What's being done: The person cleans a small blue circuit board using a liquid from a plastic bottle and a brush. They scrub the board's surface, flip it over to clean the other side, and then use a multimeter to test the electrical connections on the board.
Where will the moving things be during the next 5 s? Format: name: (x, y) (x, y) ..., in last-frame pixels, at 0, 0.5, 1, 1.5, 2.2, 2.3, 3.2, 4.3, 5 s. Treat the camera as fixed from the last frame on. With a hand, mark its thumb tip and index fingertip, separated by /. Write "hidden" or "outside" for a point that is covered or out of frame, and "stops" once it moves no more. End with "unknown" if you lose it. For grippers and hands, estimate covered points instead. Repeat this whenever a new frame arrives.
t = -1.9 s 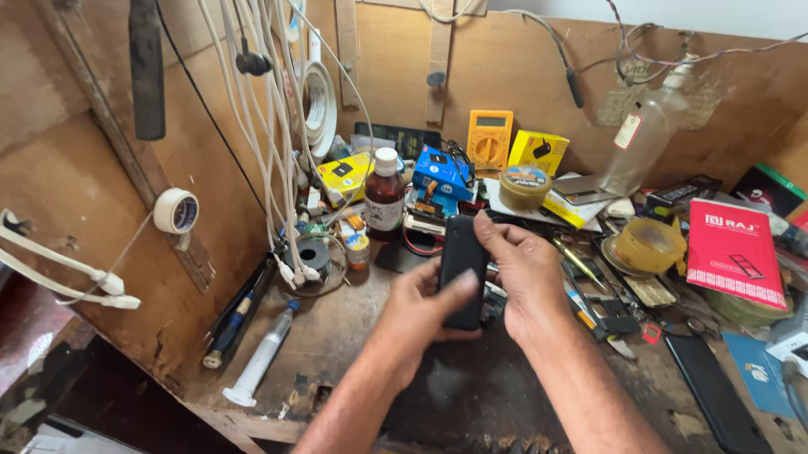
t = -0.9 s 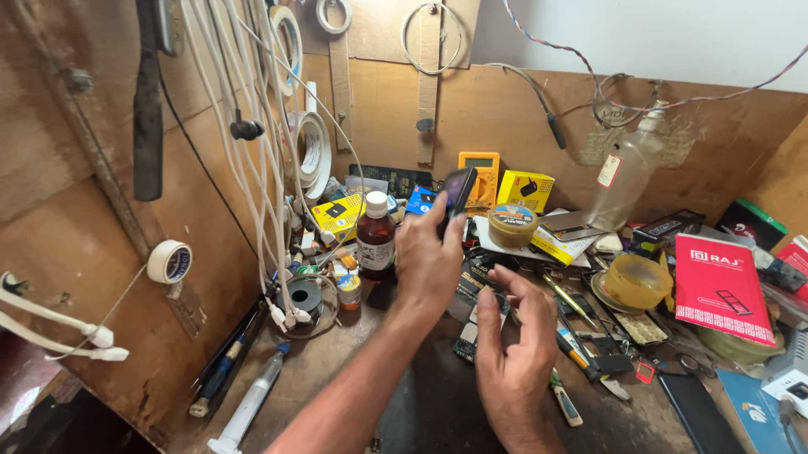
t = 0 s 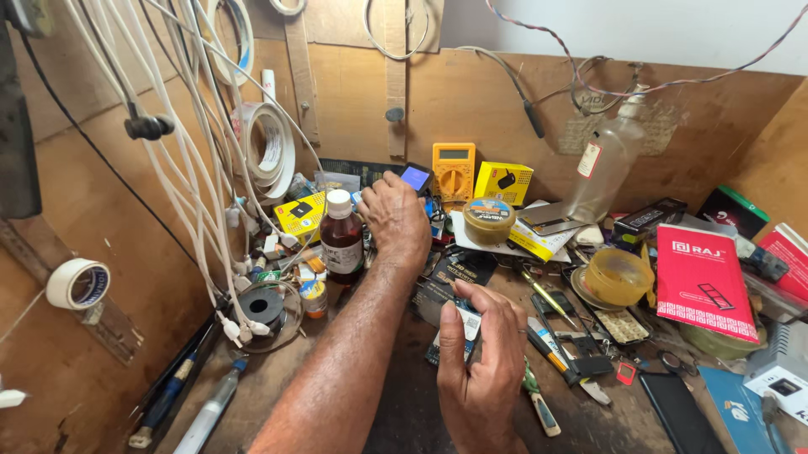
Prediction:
small blue circuit board: (456, 333) (456, 333) (458, 334) (460, 325) (472, 343) (469, 334) (451, 336) stops
left hand: (420, 201)/(394, 184) (444, 215)/(413, 180) (456, 334)/(431, 316) (463, 354)/(438, 318) (443, 359)/(466, 326) (453, 367)/(457, 318) (454, 364)/(435, 286) (452, 358)/(436, 296) (456, 359)/(442, 300)
right hand: (448, 308)/(460, 288) (460, 310)/(470, 290) (509, 326)/(520, 320) (517, 341)/(528, 325) (523, 339)/(530, 329) (522, 339)/(528, 329) (482, 344)/(479, 336) (565, 309)/(569, 299) (543, 322)/(551, 318)

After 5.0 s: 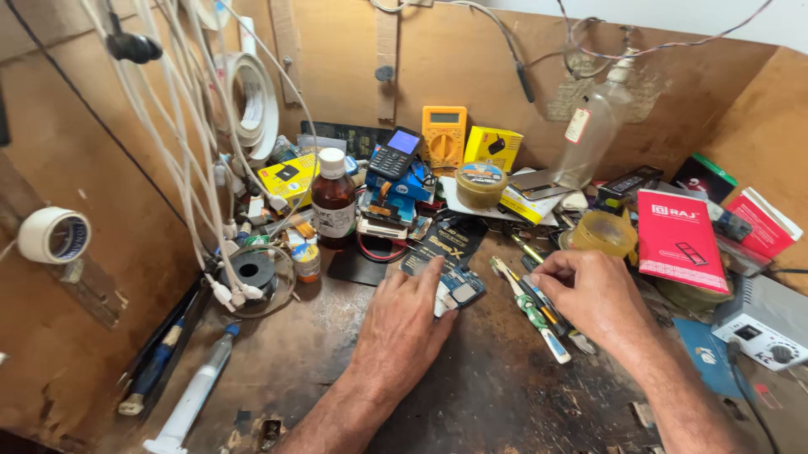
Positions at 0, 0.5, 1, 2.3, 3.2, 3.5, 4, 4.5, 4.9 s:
left hand: (453, 317)/(438, 259) (451, 306)/(439, 281) (439, 308)/(436, 296) (452, 298)/(439, 270) (455, 318)/(442, 284) (452, 315)/(440, 275) (454, 316)/(439, 273) (455, 307)/(440, 283) (455, 307)/(440, 286)
right hand: (535, 279)/(541, 276) (455, 281)/(458, 267) (460, 281)/(466, 266) (526, 263)/(527, 253) (506, 299)/(515, 290) (498, 302)/(503, 299) (536, 284)/(539, 277) (640, 293)/(642, 289) (633, 304)/(641, 300)

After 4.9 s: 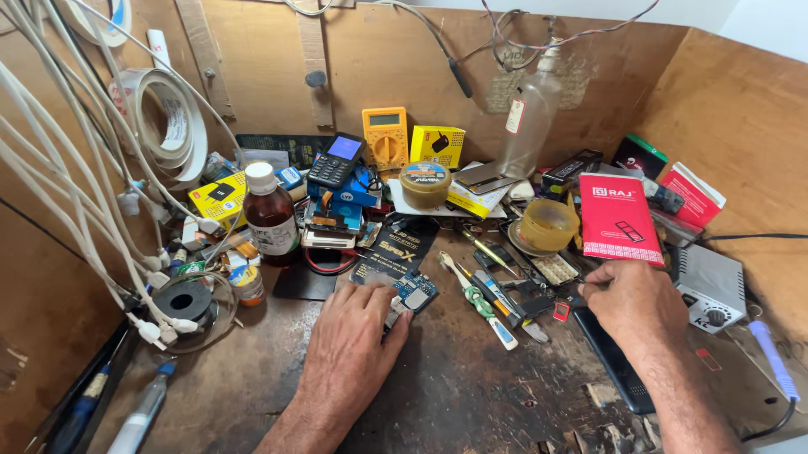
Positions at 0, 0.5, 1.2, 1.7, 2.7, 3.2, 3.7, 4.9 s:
small blue circuit board: (407, 298) (407, 299) (410, 299) (406, 301) (397, 305) (380, 301) (384, 295) (384, 295)
metal tweezers: hidden (570, 284) (581, 264) (472, 275) (426, 299) (425, 308) stops
small silver metal shield cover: (415, 299) (415, 299) (415, 299) (415, 299) (415, 299) (386, 298) (388, 298) hidden
left hand: (407, 318)/(391, 298) (405, 317)/(389, 299) (403, 316)/(391, 296) (452, 308)/(437, 273) (393, 334)/(371, 276) (382, 326)/(344, 261) (382, 325)/(350, 264) (382, 324)/(355, 271)
right hand: (584, 290)/(591, 285) (588, 293)/(594, 292) (627, 245)/(632, 243) (527, 249)/(525, 242) (432, 287)/(431, 299) (415, 308)/(415, 297) (413, 319)/(413, 305) (417, 317)/(416, 299)

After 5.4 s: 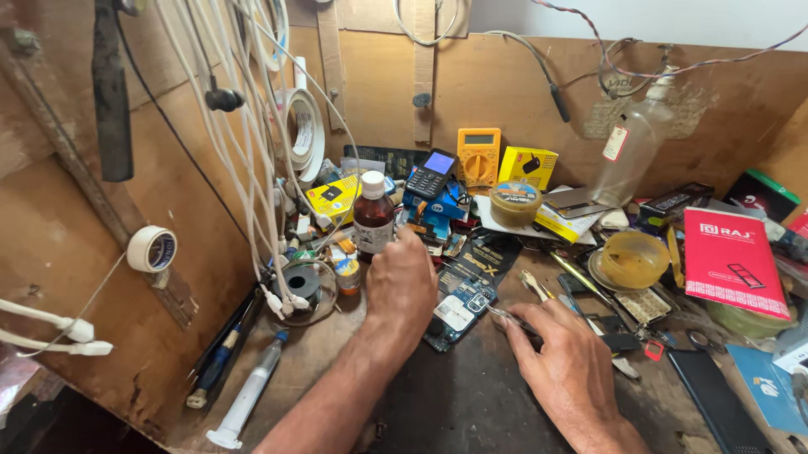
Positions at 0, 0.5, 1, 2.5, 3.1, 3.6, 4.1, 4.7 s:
small blue circuit board: (457, 313) (457, 313) (457, 313) (457, 313) (457, 313) (457, 313) (457, 313) (472, 299)
metal tweezers: (513, 322) (515, 320) (514, 321) (542, 308) (541, 317) hidden hidden hidden
left hand: (419, 248)/(409, 251) (422, 241)/(404, 234) (419, 239)/(403, 233) (487, 271)/(470, 274) (542, 348)/(523, 350) (567, 300)/(550, 291) (553, 275)/(531, 260) (468, 329)/(448, 273)
right hand: (505, 324)/(512, 313) (506, 323)/(515, 316) (505, 324)/(515, 314) (537, 315)/(552, 306) (534, 320)/(545, 308) (476, 270)/(492, 256) (505, 279)/(514, 264) (507, 306)/(512, 292)

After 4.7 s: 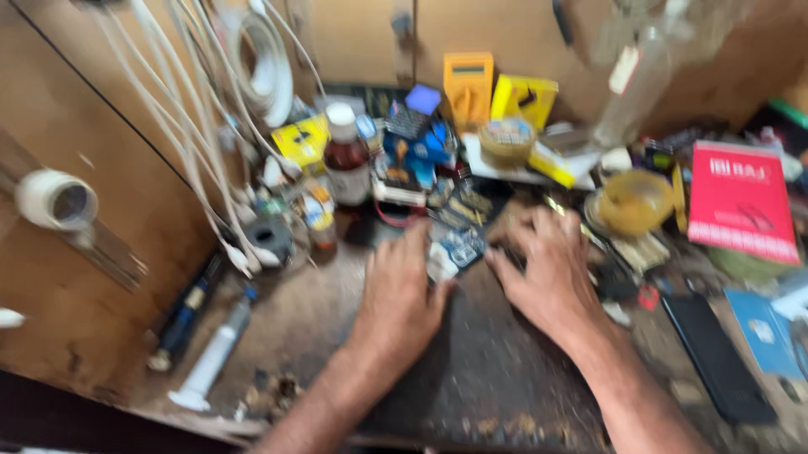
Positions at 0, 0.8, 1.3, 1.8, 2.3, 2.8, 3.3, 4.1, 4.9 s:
black keypad phone: (415, 111) (415, 111) (415, 111) (415, 111) (415, 111) (415, 111) (415, 111) hidden (437, 87)
small blue circuit board: (452, 253) (453, 276) (453, 277) (447, 273) (442, 273) (468, 278) (478, 293) stops
metal tweezers: hidden hidden (517, 268) (500, 265) (539, 252) (524, 262) (526, 263) (534, 263) (538, 262)
blue box with black cable: (427, 140) (427, 140) (427, 140) (427, 140) (427, 140) (427, 140) (427, 140) (388, 145) (405, 124)
left hand: (448, 286)/(426, 226) (433, 293)/(434, 243) (438, 294)/(433, 244) (435, 293)/(427, 240) (450, 304)/(421, 235) (478, 309)/(456, 267) (453, 208)/(433, 186) (447, 122)/(390, 89) (449, 136)/(400, 92)
right hand: (491, 260)/(497, 245) (512, 253)/(515, 251) (493, 252)/(495, 247) (483, 265)/(478, 253) (529, 254)/(534, 241) (510, 257)/(514, 244) (510, 255)/(516, 244) (514, 247)/(519, 238) (519, 247)/(524, 239)

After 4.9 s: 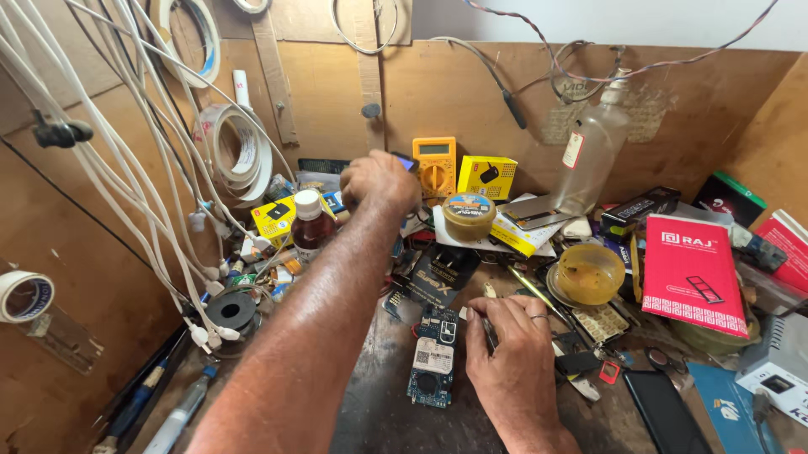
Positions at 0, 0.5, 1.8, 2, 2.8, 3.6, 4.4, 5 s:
black keypad phone: (401, 163) (385, 121) (625, 71) (635, 86) (668, 135) (669, 184) (671, 196) (669, 192)
blue box with black cable: (373, 195) (382, 183) (630, 136) (647, 145) (667, 185) (639, 240) hidden hidden
left hand: (414, 206)/(368, 167) (394, 172)/(355, 139) (663, 116)/(610, 114) (669, 132)/(606, 112) (681, 185)/(628, 147) (667, 232)/(632, 188) (689, 221)/(624, 189) (684, 202)/(621, 190)

